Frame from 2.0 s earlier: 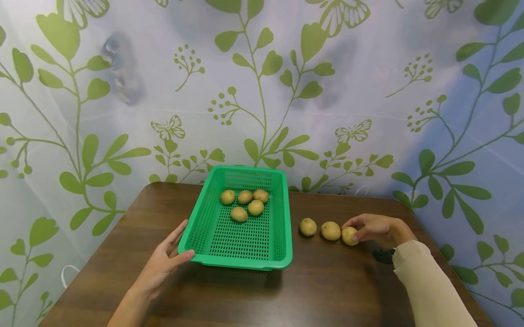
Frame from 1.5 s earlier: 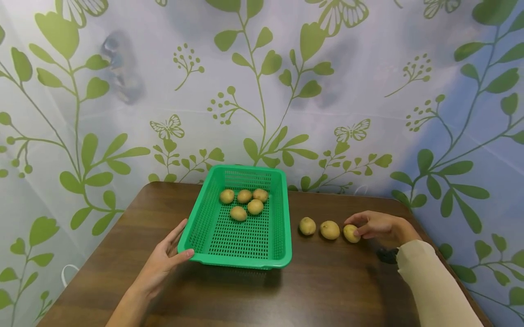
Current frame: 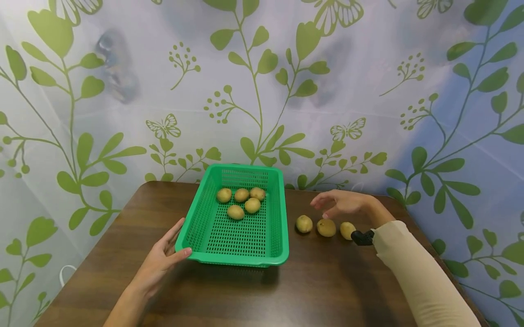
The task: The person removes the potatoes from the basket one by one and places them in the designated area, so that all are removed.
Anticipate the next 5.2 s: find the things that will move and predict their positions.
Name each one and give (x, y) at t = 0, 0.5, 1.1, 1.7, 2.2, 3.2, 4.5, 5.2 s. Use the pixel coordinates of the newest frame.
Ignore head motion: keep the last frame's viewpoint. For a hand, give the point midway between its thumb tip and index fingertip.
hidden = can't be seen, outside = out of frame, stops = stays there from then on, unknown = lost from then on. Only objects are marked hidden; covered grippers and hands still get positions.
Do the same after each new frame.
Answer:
right hand: (320, 212) (308, 208) (293, 204) (274, 202) (251, 201) (233, 209) (229, 218) (236, 214)

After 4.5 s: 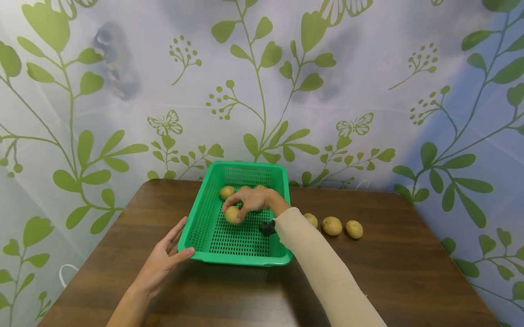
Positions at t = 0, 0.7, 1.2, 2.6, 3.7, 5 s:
yellow potato: (233, 215) (241, 209) (252, 209) (283, 208) (304, 219) (314, 247)
right hand: (232, 217) (240, 213) (251, 212) (282, 211) (304, 222) (317, 252)

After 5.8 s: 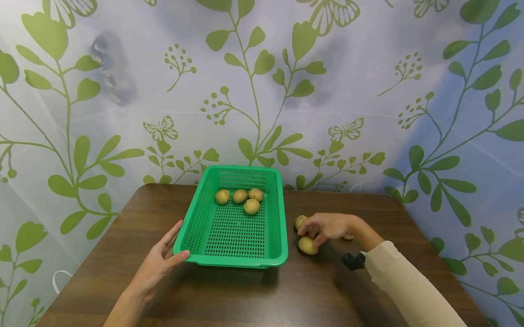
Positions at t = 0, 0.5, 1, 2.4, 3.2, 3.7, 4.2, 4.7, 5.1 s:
yellow potato: (251, 206) (251, 206) (251, 206) (251, 206) (251, 207) (257, 211) (254, 216) (253, 218) (248, 218)
right hand: (311, 242) (308, 235) (300, 225) (259, 202) (247, 202) (253, 211) (251, 218) stops

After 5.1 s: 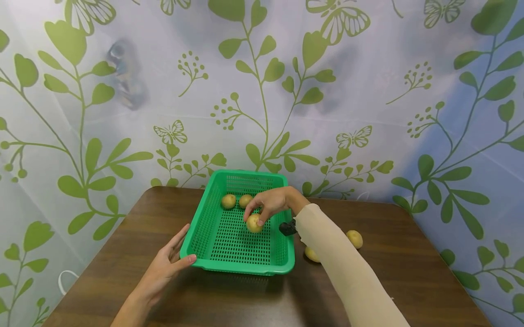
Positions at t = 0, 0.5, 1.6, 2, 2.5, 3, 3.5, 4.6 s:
yellow potato: (255, 223) (253, 220) (276, 214) (293, 215) (311, 221) (322, 228) (333, 243) (340, 259)
right hand: (254, 224) (254, 221) (277, 217) (293, 218) (310, 223) (322, 230) (334, 244) (340, 260)

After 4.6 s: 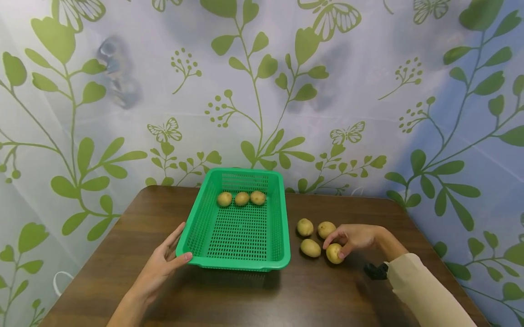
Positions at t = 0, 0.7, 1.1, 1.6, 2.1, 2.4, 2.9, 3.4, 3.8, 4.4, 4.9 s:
right hand: (335, 255) (336, 249) (336, 246) (328, 237) (318, 227) (311, 222) (302, 218) (295, 215) (287, 209) (264, 204) (247, 201)

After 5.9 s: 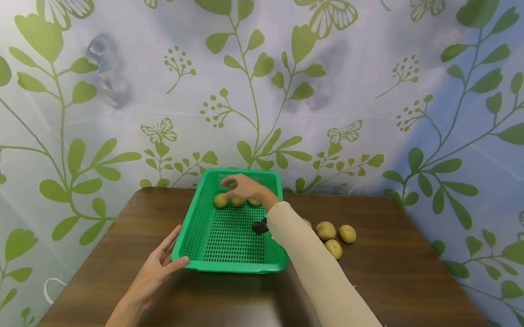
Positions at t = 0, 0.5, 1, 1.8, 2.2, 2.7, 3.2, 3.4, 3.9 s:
yellow potato: (220, 201) (220, 201) (221, 200) (222, 204) (216, 206) (216, 211) (226, 208) (229, 209) (245, 209)
right hand: (226, 190) (224, 192) (223, 200) (221, 207) (217, 208) (218, 214) (227, 211) (231, 212) (245, 211)

